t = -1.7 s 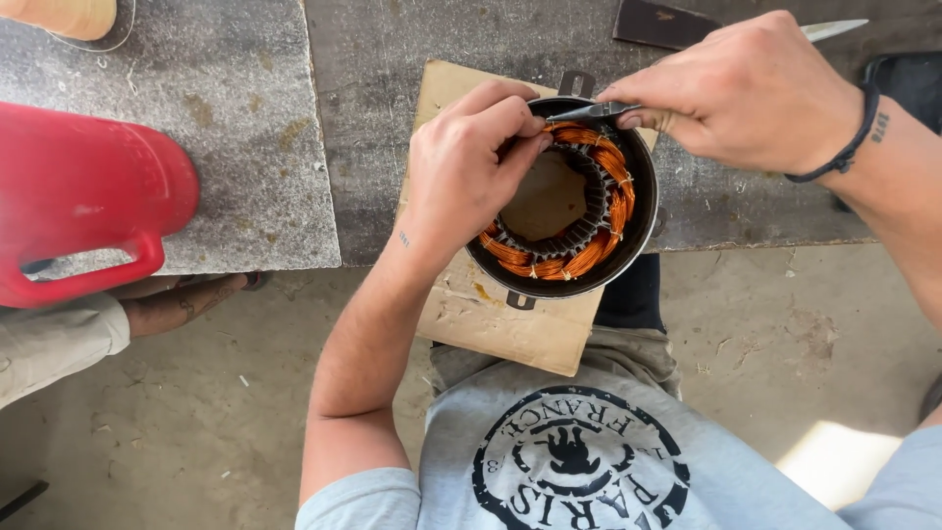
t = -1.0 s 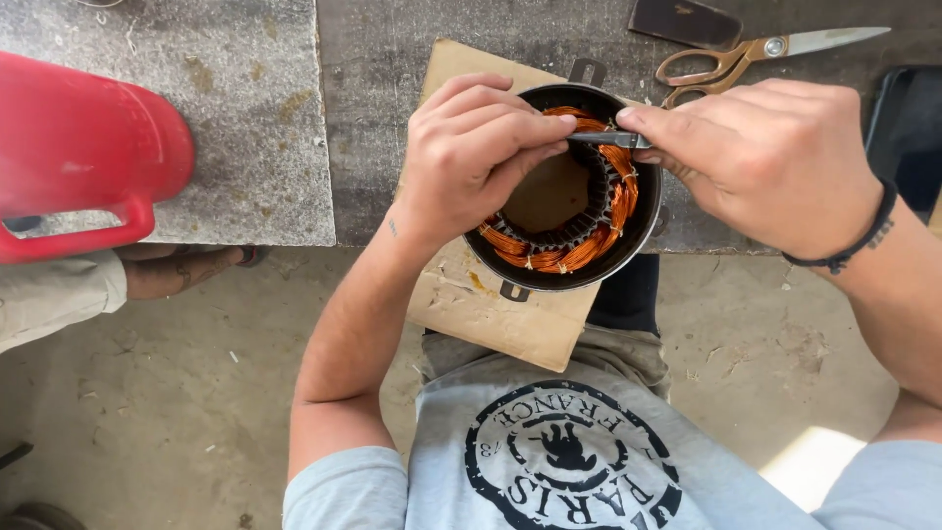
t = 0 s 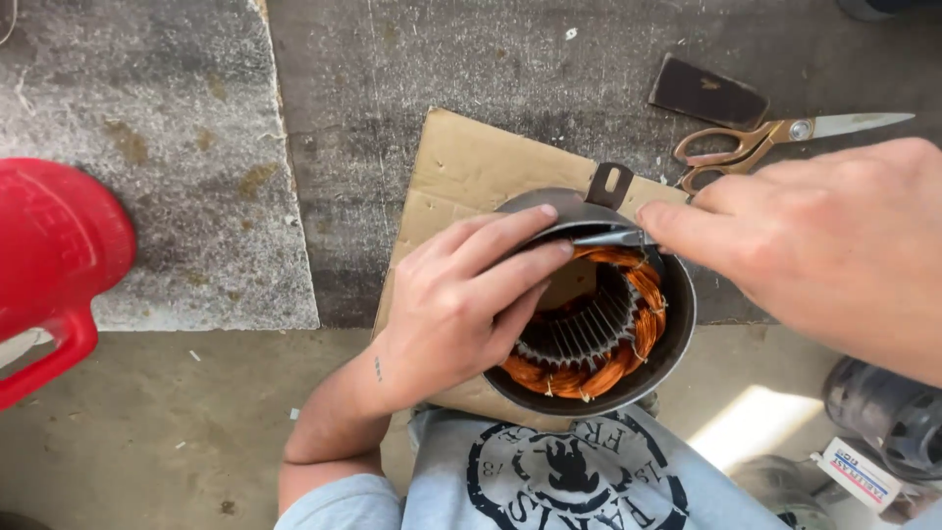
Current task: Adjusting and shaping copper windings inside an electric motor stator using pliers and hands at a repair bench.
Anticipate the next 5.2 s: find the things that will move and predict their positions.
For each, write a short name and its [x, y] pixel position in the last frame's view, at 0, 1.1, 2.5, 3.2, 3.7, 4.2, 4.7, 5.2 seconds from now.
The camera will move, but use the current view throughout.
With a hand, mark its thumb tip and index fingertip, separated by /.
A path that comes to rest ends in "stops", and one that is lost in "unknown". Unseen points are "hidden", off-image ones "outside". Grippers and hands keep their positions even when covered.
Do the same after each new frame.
needle-nose pliers: [627, 237] [626, 227] [651, 183] [711, 309] [705, 308] [737, 327] [574, 454] [703, 330]
motor stator with copper windings: [586, 302] [588, 301] [593, 305] [576, 300] [571, 285] [583, 309] stops
left hand: [544, 269]/[565, 250] [536, 263]/[562, 259] [537, 271]/[562, 265] [572, 256]/[591, 245] [565, 245]/[600, 230] [613, 335]/[658, 320] [533, 495]/[534, 475] [445, 240]/[469, 209]
right hand: [746, 219]/[669, 217] [757, 184]/[691, 208] [668, 211]/[683, 194] [707, 328]/[689, 305] [699, 324]/[682, 300] [730, 350]/[709, 323] [582, 462]/[570, 442] [652, 345]/[684, 313]

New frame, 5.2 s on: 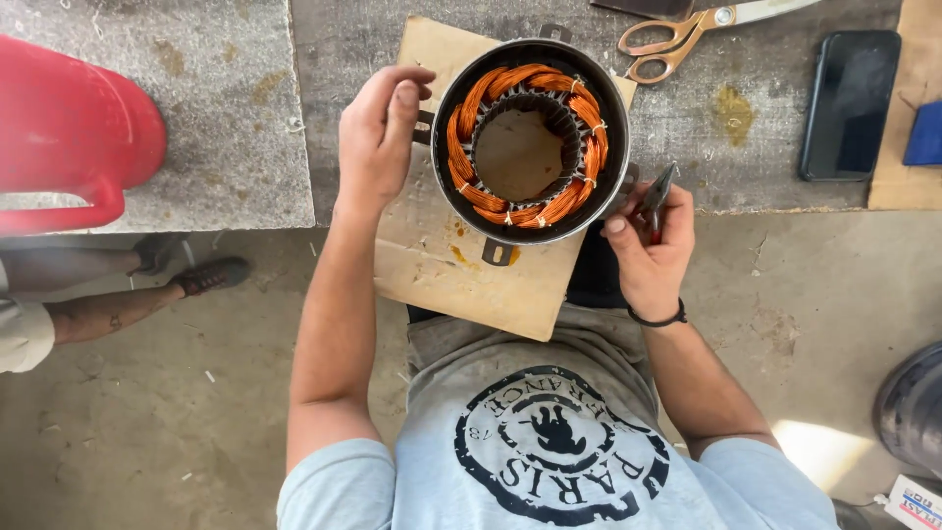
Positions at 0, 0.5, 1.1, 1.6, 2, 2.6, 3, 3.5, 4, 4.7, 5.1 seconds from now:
needle-nose pliers: [656, 194] [610, 131] [631, 237] [645, 157] [689, 117] [471, 101] [460, 110] [457, 106] [453, 103] [456, 92] [439, 95]
motor stator with copper windings: [528, 141] [511, 166] [506, 195] [528, 146] [537, 133] [538, 148] [537, 151] [526, 145] [528, 144] [519, 133] [502, 133]
cardboard sheet: [497, 180] [490, 199] [486, 217] [541, 181] [547, 162] stops
left hand: [410, 84]/[434, 74] [418, 200]/[404, 230] [434, 324]/[416, 268] [540, 307]/[511, 296] [546, 304]/[527, 299] [439, 202]/[436, 136] [433, 203]/[421, 116] [416, 178]/[414, 108] [452, 153]/[399, 58] [448, 155]/[411, 65] [451, 152]/[382, 80]
right hand: [612, 215]/[640, 185] [590, 145]/[588, 116] [599, 264]/[606, 231] [626, 154]/[618, 140] [660, 119]/[663, 96] [478, 51]/[457, 50] [464, 55]/[436, 62] [457, 55]/[421, 70] [456, 124]/[445, 57] [442, 86]/[454, 57] [422, 91]/[429, 53]

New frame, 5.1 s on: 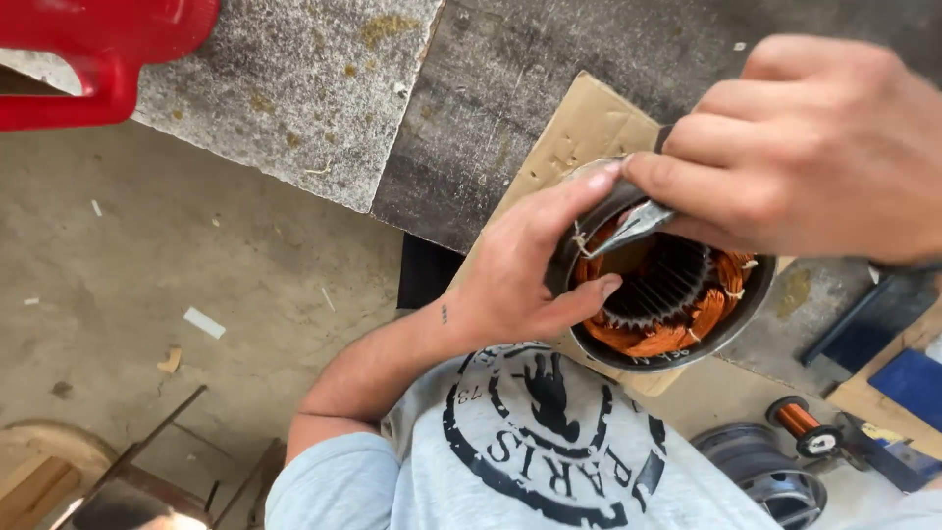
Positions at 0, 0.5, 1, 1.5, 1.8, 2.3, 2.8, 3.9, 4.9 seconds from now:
needle-nose pliers: [642, 221] [619, 293] [631, 229] [625, 232] [622, 239] [613, 246] [653, 214] [646, 256] [718, 244]
motor stator with copper windings: [662, 271] [635, 307] [642, 310] [645, 298] [645, 295] [646, 297] [654, 296] [673, 306] [665, 288]
left hand: [613, 277]/[601, 180] [482, 329]/[512, 322] [587, 357]/[594, 235] [597, 323]/[598, 230] [597, 315]/[597, 229] [596, 318]/[600, 227] [592, 315]/[600, 227] [592, 313]/[562, 191] [637, 257]/[710, 183]
right hand: [630, 210]/[654, 164] [721, 281]/[649, 249] [715, 192]/[713, 216] [688, 193]/[700, 218] [692, 191]/[714, 238] [669, 205]/[691, 239] [683, 197]/[739, 196] [639, 263]/[691, 220] [801, 220]/[775, 233]

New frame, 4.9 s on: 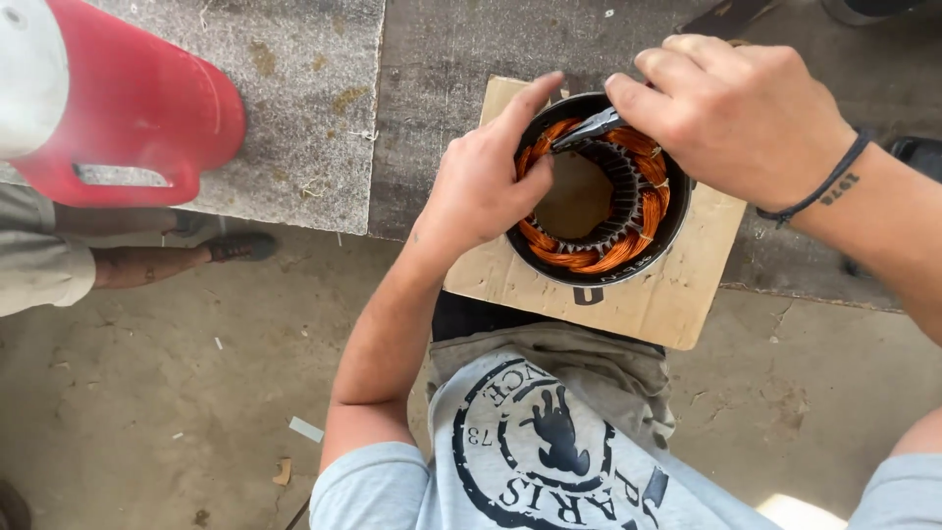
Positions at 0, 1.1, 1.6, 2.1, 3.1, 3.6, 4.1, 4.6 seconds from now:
needle-nose pliers: [601, 124] [599, 123] [585, 112] [590, 117] [625, 289] [621, 146] [597, 112] [587, 115]
motor stator with copper windings: [596, 190] [595, 189] [592, 195] [593, 195] [575, 192] [575, 192] [568, 176] [571, 177]
left hand: [541, 159]/[559, 74] [534, 167]/[566, 76] [532, 172]/[556, 93] [538, 166]/[555, 94] [582, 317]/[597, 304] [421, 264]/[396, 223] [517, 178]/[506, 134] [513, 175]/[515, 141]
right hand: [651, 73]/[636, 93] [632, 81]/[620, 70] [595, 106]/[633, 79] [603, 131]/[624, 83] [654, 260]/[626, 253] [664, 119]/[630, 120] [676, 47]/[637, 72] [652, 42]/[640, 70]

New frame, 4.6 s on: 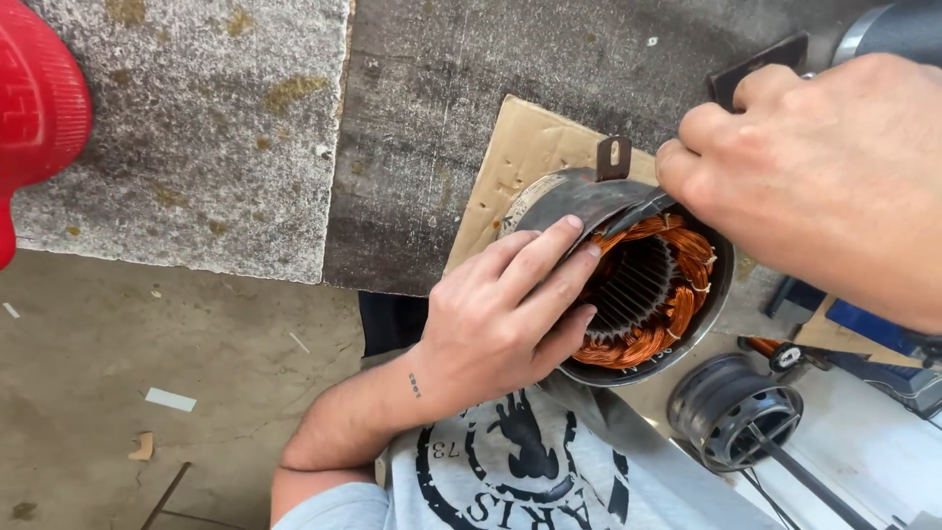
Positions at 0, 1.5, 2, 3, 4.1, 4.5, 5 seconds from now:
needle-nose pliers: [652, 205] [656, 205] [664, 204] [687, 316] [685, 204] [700, 216] [734, 191]
motor stator with copper windings: [630, 280] [627, 280] [626, 279] [704, 329] [681, 303] [672, 298] [683, 290]
left hand: [590, 297]/[595, 253] [573, 291]/[583, 268] [568, 289]/[593, 253] [659, 352]/[693, 337] [675, 229]/[661, 234] [671, 231]/[665, 227] [672, 227]/[676, 219]
right hand: [757, 153]/[734, 180] [717, 144]/[712, 173] [699, 161]/[673, 157] [718, 314]/[695, 291] [730, 217]/[742, 195] [745, 211]/[722, 209] [754, 213]/[748, 180]

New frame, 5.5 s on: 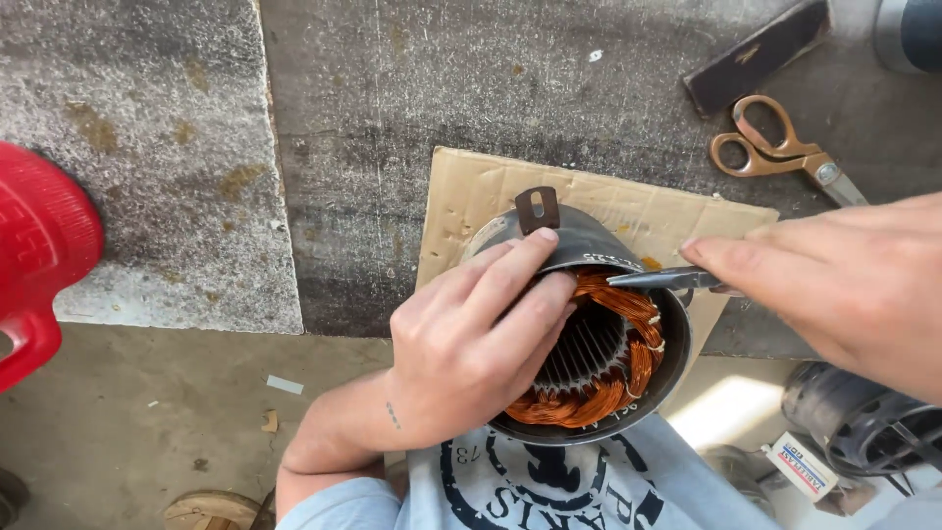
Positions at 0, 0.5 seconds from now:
needle-nose pliers: [679, 278] [643, 278]
right hand: [770, 266]/[696, 245] [777, 291]/[721, 268]

